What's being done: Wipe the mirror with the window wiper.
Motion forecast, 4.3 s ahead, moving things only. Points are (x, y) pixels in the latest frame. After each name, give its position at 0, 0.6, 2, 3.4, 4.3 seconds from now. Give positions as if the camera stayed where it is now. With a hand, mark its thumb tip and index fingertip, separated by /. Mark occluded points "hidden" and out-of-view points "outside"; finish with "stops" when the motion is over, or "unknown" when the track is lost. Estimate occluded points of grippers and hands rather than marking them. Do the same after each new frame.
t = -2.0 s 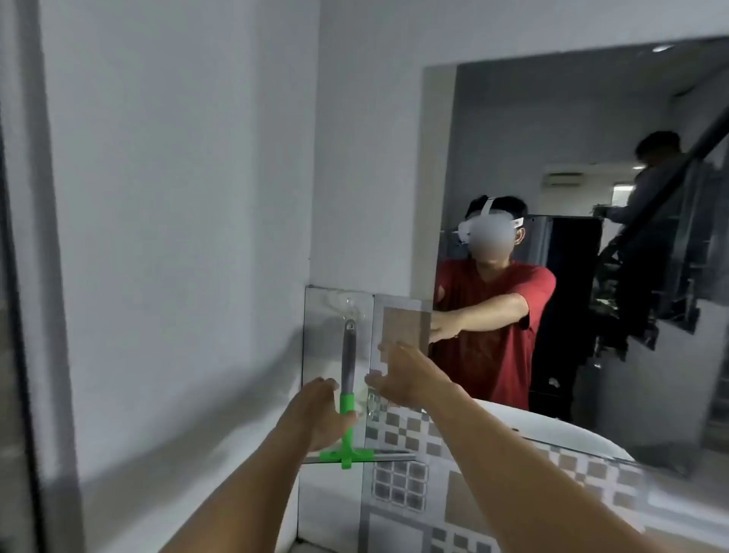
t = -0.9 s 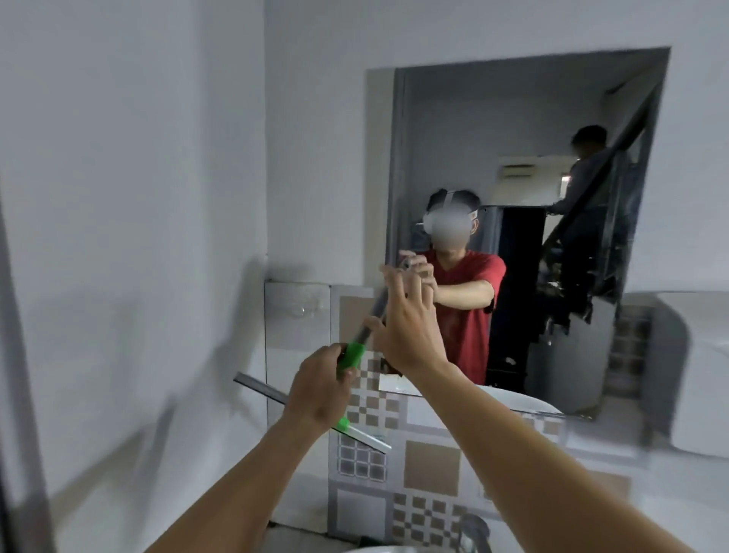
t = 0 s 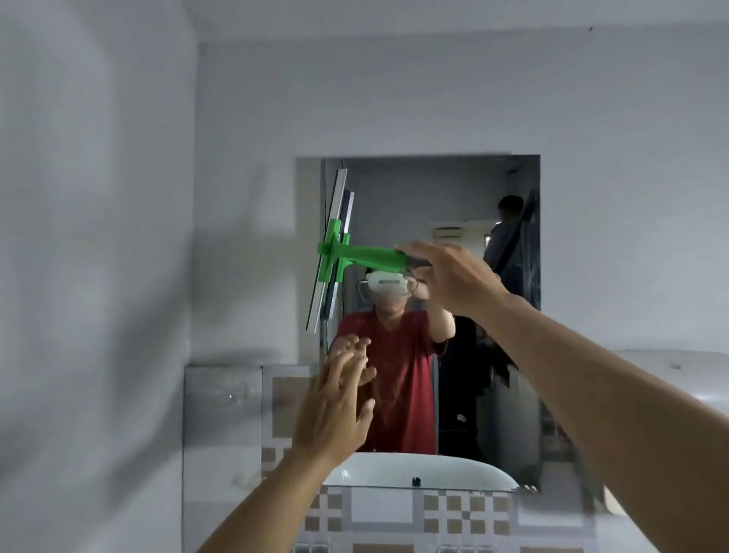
green and grey window wiper: (391, 260) (379, 225) (484, 296) (519, 343) (369, 426)
left hand: (373, 399)/(363, 356) (367, 386)/(362, 330) (358, 408)/(355, 350) (360, 390)/(352, 358) (360, 300)/(366, 255)
right hand: (420, 266)/(398, 245) (411, 223)/(386, 207) (487, 324)/(494, 293) (562, 370)/(528, 319) (382, 465)/(385, 407)

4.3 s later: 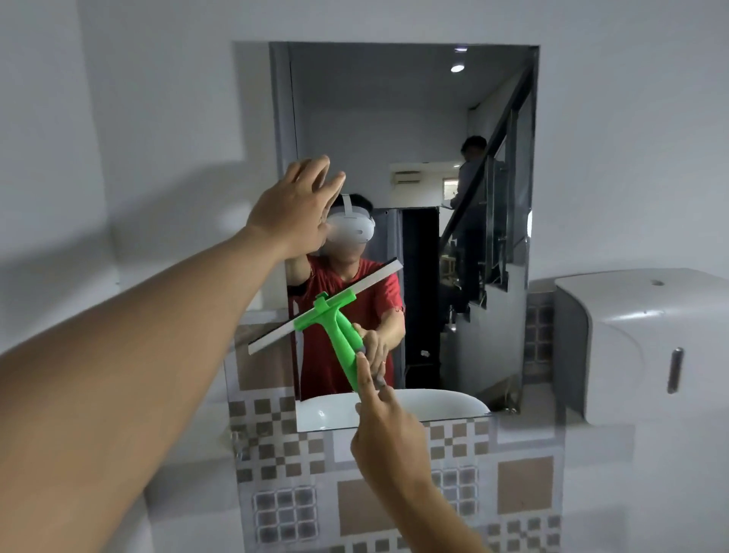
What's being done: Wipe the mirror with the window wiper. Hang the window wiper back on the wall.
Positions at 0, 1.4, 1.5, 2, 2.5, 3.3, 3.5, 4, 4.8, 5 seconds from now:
green and grey window wiper: (352, 369) (450, 428) (428, 435) (378, 441) (469, 425) (499, 496) (500, 504) (552, 495) (460, 452) (411, 459)
left hand: (332, 230)/(336, 175) (341, 290)/(342, 235) (342, 289)/(342, 235) (341, 290)/(343, 235) (356, 326)/(354, 276) (380, 373)/(383, 315) (380, 373)/(382, 314) (451, 418)/(460, 378) (458, 471)/(445, 446) (404, 479)/(397, 455)
right hand: (368, 408)/(369, 348) (436, 467)/(457, 420) (407, 467)/(428, 429) (403, 482)/(393, 416) (514, 453)/(477, 400) (517, 544)/(513, 474) (516, 543)/(511, 483) (592, 508)/(582, 498) (525, 362)/(521, 322) (443, 358)/(443, 346)

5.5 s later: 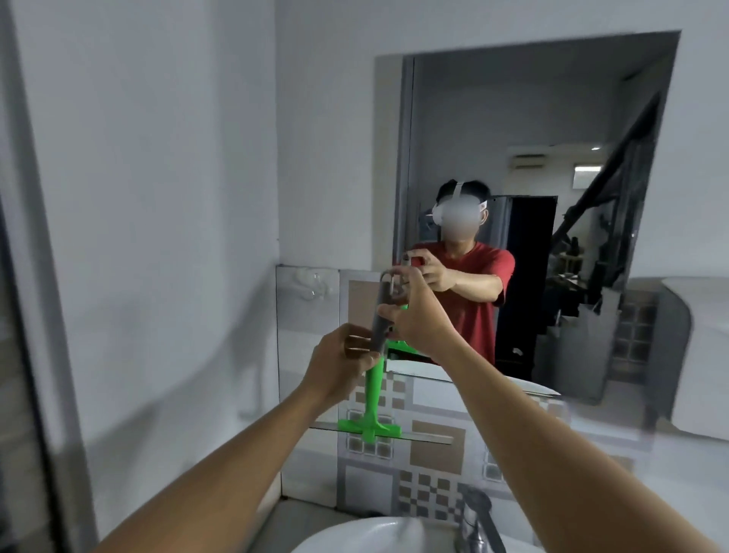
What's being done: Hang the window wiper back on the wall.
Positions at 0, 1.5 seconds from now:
green and grey window wiper: (376, 367) (318, 364)
left hand: (377, 356)/(373, 341) (321, 341)/(314, 323)
right hand: (382, 312)/(388, 272) (322, 315)/(322, 290)

